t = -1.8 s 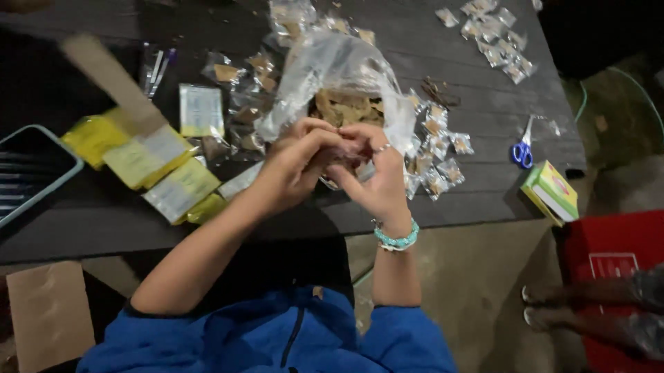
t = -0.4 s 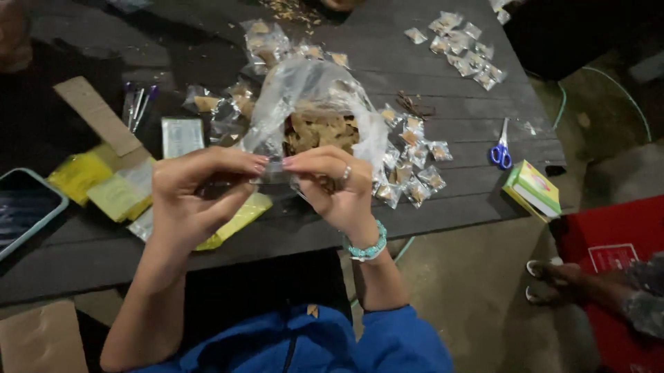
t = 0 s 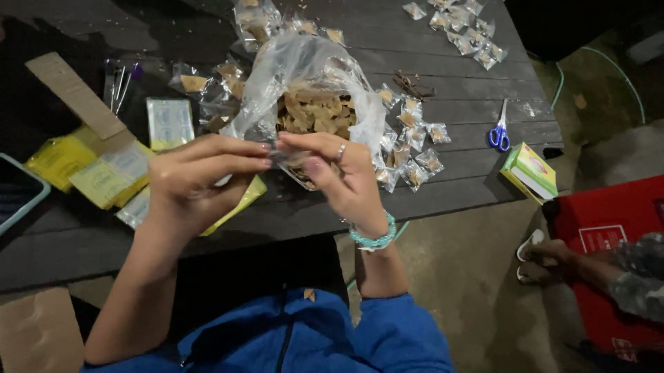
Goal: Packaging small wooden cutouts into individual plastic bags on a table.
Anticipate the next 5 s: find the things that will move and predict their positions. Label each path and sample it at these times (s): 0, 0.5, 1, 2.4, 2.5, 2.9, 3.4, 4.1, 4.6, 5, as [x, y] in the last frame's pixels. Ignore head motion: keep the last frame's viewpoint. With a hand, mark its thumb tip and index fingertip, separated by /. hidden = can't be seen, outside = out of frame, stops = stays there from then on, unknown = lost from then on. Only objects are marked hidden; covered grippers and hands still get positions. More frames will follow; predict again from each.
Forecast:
small clear bag with brown piece: [285, 157] [283, 141] [276, 112] [262, 101] [259, 102] [258, 94] [257, 94] [250, 105] [246, 93] [210, 80]
left hand: [255, 165]/[271, 169] [264, 132]/[273, 118] [260, 89]/[265, 83] [248, 90]/[253, 84] [248, 95]/[253, 88] [244, 78]/[242, 79] [236, 84]/[238, 76] [236, 92]/[236, 88] [164, 50]/[174, 40] [186, 67]/[183, 55]
right hand: [306, 157]/[281, 138] [293, 131]/[287, 128] [281, 92]/[271, 91] [263, 97]/[262, 93] [269, 95]/[267, 88] [273, 76]/[267, 77] [273, 77]/[271, 58] [246, 92]/[251, 92] [254, 81]/[257, 75] [241, 75]/[245, 73]

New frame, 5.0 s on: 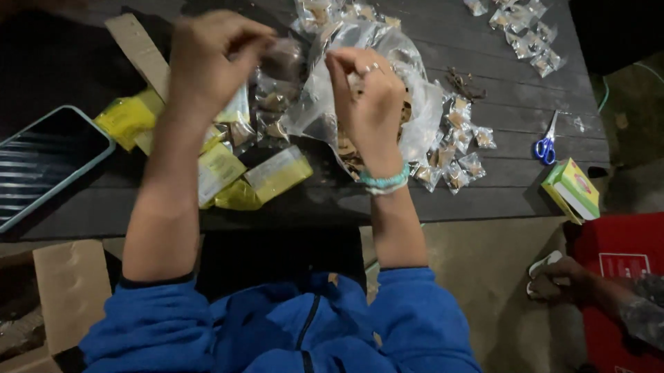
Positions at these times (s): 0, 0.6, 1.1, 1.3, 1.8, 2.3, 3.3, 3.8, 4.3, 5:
small clear bag with brown piece: [282, 58] [254, 80] [234, 95] stops
small clear plastic bag: hidden hidden hidden hidden hidden [334, 189] [346, 211] [345, 209] [343, 210] [335, 213]
thin brown cutout piece: hidden hidden hidden hidden hidden hidden hidden hidden [388, 106] [409, 161]
yellow and clear pack of small bags: [278, 173] [278, 173] [283, 173] [286, 178] [301, 173] [307, 170] stops
left hand: [268, 44]/[269, 32] [269, 103]/[261, 98] [296, 193]/[281, 160] [298, 197]/[286, 158] [296, 202]/[306, 148] [344, 215]/[339, 163] [343, 199]/[344, 201] [342, 204]/[343, 202] [343, 201]/[348, 199] [341, 199]/[333, 190]
right hand: [329, 59]/[330, 57] [312, 162]/[314, 151] [307, 172]/[303, 158] [304, 178]/[305, 166] [319, 163]/[318, 160] [346, 182]/[349, 175] [378, 101]/[378, 98] [394, 109]/[388, 99] [386, 126]/[388, 111] [371, 156]/[390, 147]

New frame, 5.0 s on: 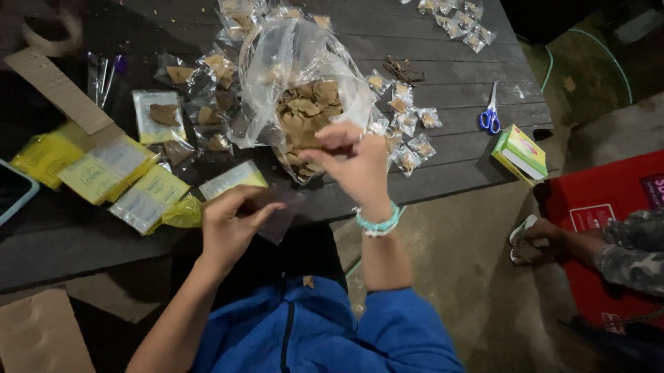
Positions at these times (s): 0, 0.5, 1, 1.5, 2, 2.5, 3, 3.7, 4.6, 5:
small clear plastic bag: [278, 216] [272, 224] [259, 231] [260, 224] [268, 219] [277, 135] [255, 108] [253, 110] [256, 113] [251, 116]
thin brown cutout piece: [337, 151] [266, 191] [264, 191] [271, 194] [282, 196] [311, 115] [289, 83] [291, 87] [273, 95] [252, 101]
left hand: [283, 200]/[272, 193] [284, 198]/[273, 179] [260, 189]/[255, 180] [269, 192]/[268, 185] [282, 197]/[280, 188] [281, 152]/[276, 112] [252, 112]/[249, 88] [246, 101]/[247, 95] [249, 105]/[254, 102] [253, 103]/[255, 92]
right hand: [299, 152]/[317, 140] [281, 199]/[287, 186] [273, 197]/[270, 186] [284, 189]/[278, 198] [290, 188]/[276, 177] [316, 112]/[317, 110] [293, 81]/[288, 74] [300, 89]/[297, 81] [282, 93]/[281, 86] [268, 107]/[254, 100]

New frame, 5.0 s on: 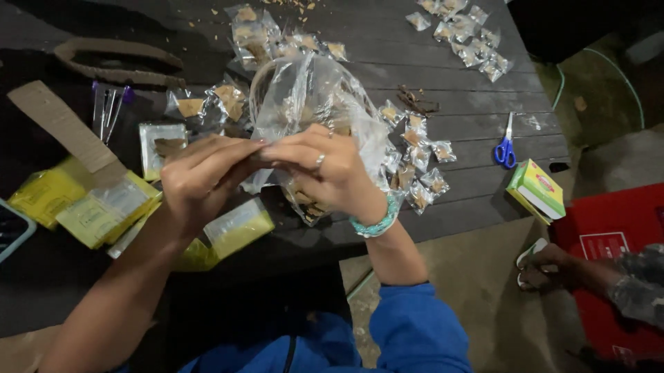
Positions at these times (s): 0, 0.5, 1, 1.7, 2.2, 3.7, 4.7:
left hand: [262, 156]/[265, 145] [262, 152]/[268, 141] [260, 156]/[269, 139] [261, 159]/[273, 141] [253, 155]/[259, 144] [259, 150]/[263, 148] [256, 160]/[271, 160]
right hand: [278, 164]/[264, 157] [260, 161]/[262, 159] [254, 173]/[264, 162] [263, 168]/[260, 163] [263, 152]/[263, 145] [274, 150]/[269, 145] [279, 154]/[272, 140]

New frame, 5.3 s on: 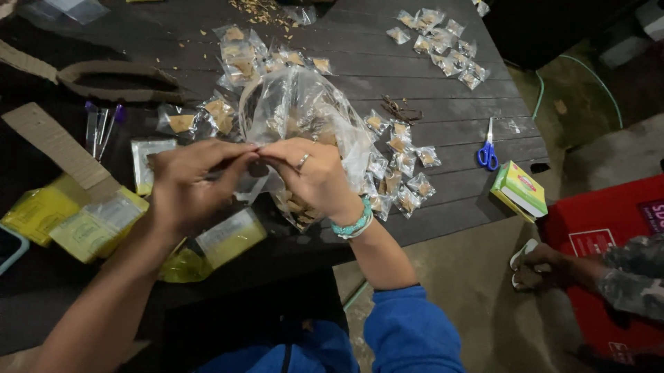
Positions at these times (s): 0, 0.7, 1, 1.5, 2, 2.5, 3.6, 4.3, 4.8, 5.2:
small clear plastic bag: [256, 176] [252, 163] [253, 164] [253, 168] [256, 168] [253, 171] [250, 164] [249, 164] [248, 159] [218, 157]
left hand: [251, 153]/[256, 150] [242, 141]/[247, 143] [245, 150]/[245, 146] [248, 156]/[249, 157] [246, 156]/[249, 156] [249, 151]/[252, 156] [247, 156]/[243, 164] [242, 161]/[242, 161] [236, 155]/[241, 157] [210, 149]/[210, 144]
right hand: [263, 152]/[254, 149] [266, 149]/[259, 148] [265, 148]/[260, 148] [261, 151]/[259, 150] [265, 147]/[259, 151] [260, 155]/[263, 152] [264, 154]/[263, 157] [256, 157]/[259, 162] [265, 152]/[266, 154] [288, 134]/[287, 137]

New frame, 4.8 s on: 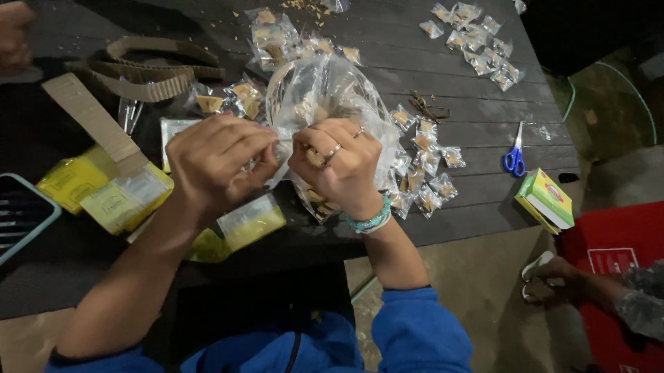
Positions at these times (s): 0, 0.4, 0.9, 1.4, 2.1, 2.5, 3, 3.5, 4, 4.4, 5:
small clear plastic bag: [283, 143] [253, 138] [274, 148] [273, 146] [255, 135] [221, 141] [219, 135] [219, 148] stops
thin brown cutout piece: hidden hidden hidden hidden [252, 136] [220, 142] [220, 145] stops
yellow and clear pack of small bags: [251, 221] [251, 221] [251, 221] [251, 221] [251, 221] [251, 221] [251, 221] [264, 215] [261, 219] [265, 225] [269, 223]
left hand: [270, 138]/[275, 140] [244, 131]/[244, 125] [274, 144]/[277, 142] [266, 141]/[268, 141] [226, 116]/[229, 118] [203, 130]/[199, 132] [193, 125]/[203, 120] [265, 228]/[260, 194] [273, 234]/[257, 203] [269, 243]/[263, 207] [267, 239]/[278, 196]
right hand: [298, 138]/[299, 140] [321, 122]/[320, 124] [281, 139]/[276, 139] [281, 138]/[275, 139] [287, 149]/[280, 136] [131, 258]/[37, 185] [230, 218]/[203, 199] [286, 200]/[284, 191] [275, 222]/[275, 205] [286, 218]/[272, 206] [284, 215]/[280, 211]

